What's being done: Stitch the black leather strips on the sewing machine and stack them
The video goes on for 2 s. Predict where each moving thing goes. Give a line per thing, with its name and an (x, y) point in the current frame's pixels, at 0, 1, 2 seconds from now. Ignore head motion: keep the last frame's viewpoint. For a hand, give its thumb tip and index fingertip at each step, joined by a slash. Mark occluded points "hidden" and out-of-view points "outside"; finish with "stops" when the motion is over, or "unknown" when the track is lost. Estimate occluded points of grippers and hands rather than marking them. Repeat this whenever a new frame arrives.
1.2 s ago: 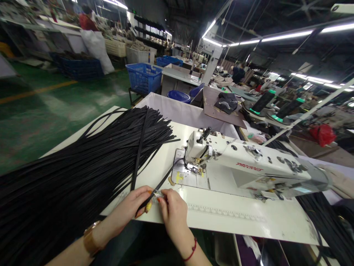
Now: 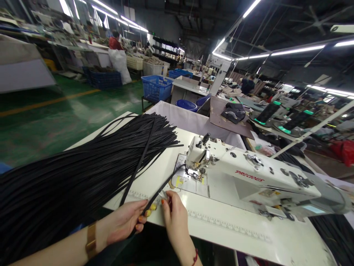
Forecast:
left hand: (152, 200)/(151, 205) (157, 201)/(155, 206) (157, 196)/(152, 202)
right hand: (166, 201)/(165, 195) (163, 207)/(162, 201) (164, 205)/(164, 201)

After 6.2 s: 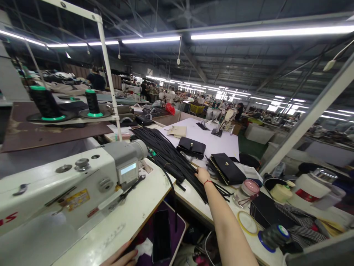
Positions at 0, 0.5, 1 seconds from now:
black leather strip: (173, 188) (173, 188) (169, 178)

